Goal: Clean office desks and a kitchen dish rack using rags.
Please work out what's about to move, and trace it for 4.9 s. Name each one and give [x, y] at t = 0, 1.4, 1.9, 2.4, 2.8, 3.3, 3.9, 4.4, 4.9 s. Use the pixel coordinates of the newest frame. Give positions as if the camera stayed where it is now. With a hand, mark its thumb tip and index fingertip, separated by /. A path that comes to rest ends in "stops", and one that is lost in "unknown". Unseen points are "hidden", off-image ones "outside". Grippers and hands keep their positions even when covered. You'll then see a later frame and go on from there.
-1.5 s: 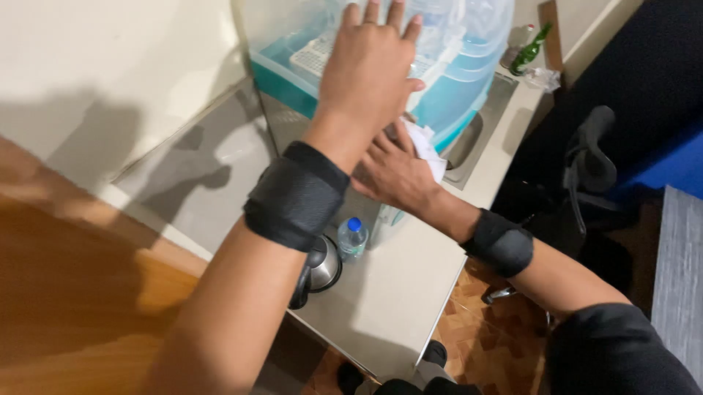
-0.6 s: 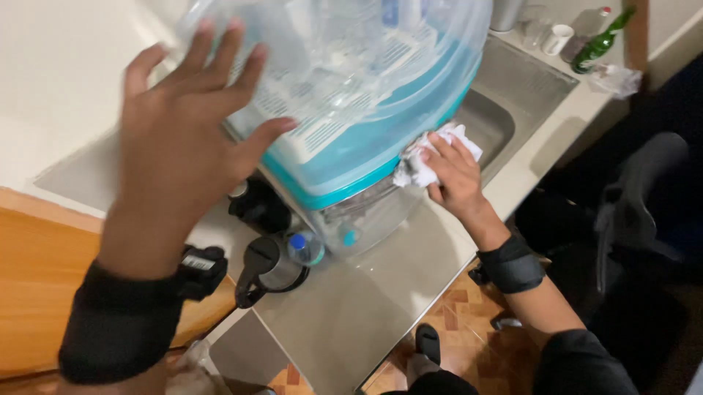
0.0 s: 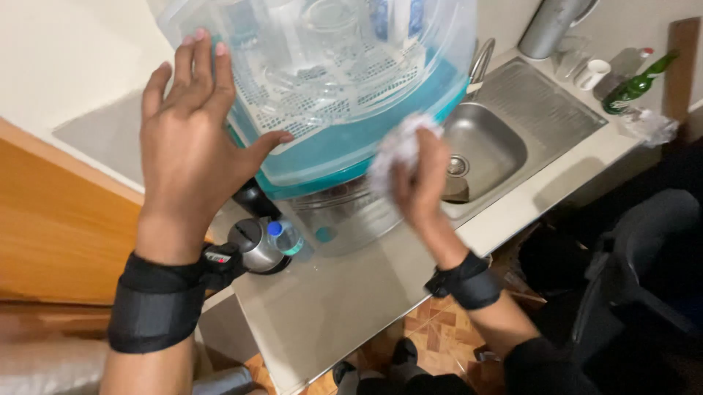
white rag: [400, 154] [420, 146] [458, 116] [406, 153] [411, 157] [331, 185] [386, 164] [354, 142] [434, 114]
left hand: [283, 138]/[219, 61] [276, 145]/[218, 64] [277, 143]/[220, 68] [278, 145]/[220, 69] [277, 144]/[220, 64] [292, 137]/[232, 51] [290, 139]/[240, 80] [278, 143]/[237, 57] [276, 158]/[235, 104]
right hand: [407, 154]/[428, 130] [431, 141]/[442, 128] [457, 118]/[468, 105] [408, 154]/[416, 138] [414, 150]/[416, 136] [341, 190]/[335, 178] [397, 151]/[402, 142] [362, 156]/[359, 138] [431, 122]/[442, 91]

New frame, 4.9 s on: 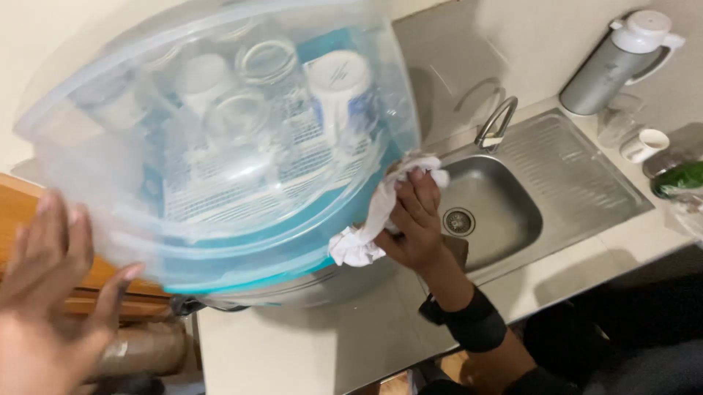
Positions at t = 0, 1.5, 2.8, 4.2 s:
white rag: [379, 214] [415, 192] [414, 157] [331, 268]
left hand: [148, 271]/[92, 219] [285, 289]/[288, 287] [304, 272]/[305, 273] [285, 268]/[288, 250]
right hand: [377, 220]/[390, 191] [422, 179]/[413, 162] [418, 154]/[408, 137] [346, 267]/[339, 254]

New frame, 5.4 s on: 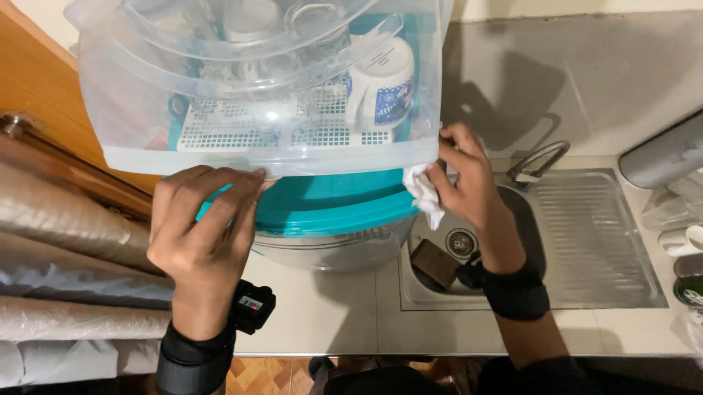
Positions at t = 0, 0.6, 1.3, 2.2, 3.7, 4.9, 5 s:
white rag: [424, 191] [416, 224] [296, 245] [408, 228] [183, 204] [181, 178] [182, 176]
clear plastic dish rack lid: [264, 77] [284, 90] [287, 95] [290, 103] [211, 74] [167, 50] [179, 51]
left hand: [261, 179]/[253, 177] [246, 190]/[239, 183] [229, 213]/[229, 184] [232, 229]/[240, 204] [210, 227]/[199, 182] [144, 189]/[122, 131] [149, 179]/[130, 127]
right hand: [430, 165]/[427, 148] [435, 213]/[443, 202] [296, 251]/[301, 243] [423, 227]/[427, 221] [184, 207]/[194, 183] [186, 177]/[187, 144] [187, 170]/[187, 135]

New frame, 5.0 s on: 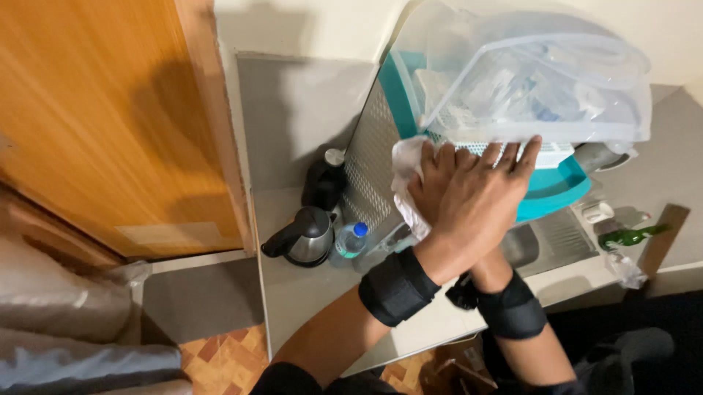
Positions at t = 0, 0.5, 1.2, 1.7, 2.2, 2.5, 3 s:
white rag: [409, 184] [413, 184] [481, 214] [513, 222] [480, 232] [476, 230] [528, 223]
clear plastic dish rack lid: [527, 79] [545, 85] [576, 86] [583, 95] [577, 84] [577, 86] [571, 100]
left hand: [507, 177]/[534, 134] [490, 176]/[523, 133] [475, 164]/[518, 131] [481, 168]/[516, 139] [472, 180]/[510, 148] [476, 191]/[503, 160] [459, 208]/[488, 185]
right hand: [415, 178]/[429, 146] [415, 197]/[429, 164] [467, 230]/[473, 209] [508, 232]/[514, 217] [491, 233]/[500, 215] [483, 230]/[488, 212] [542, 224]/[546, 209]

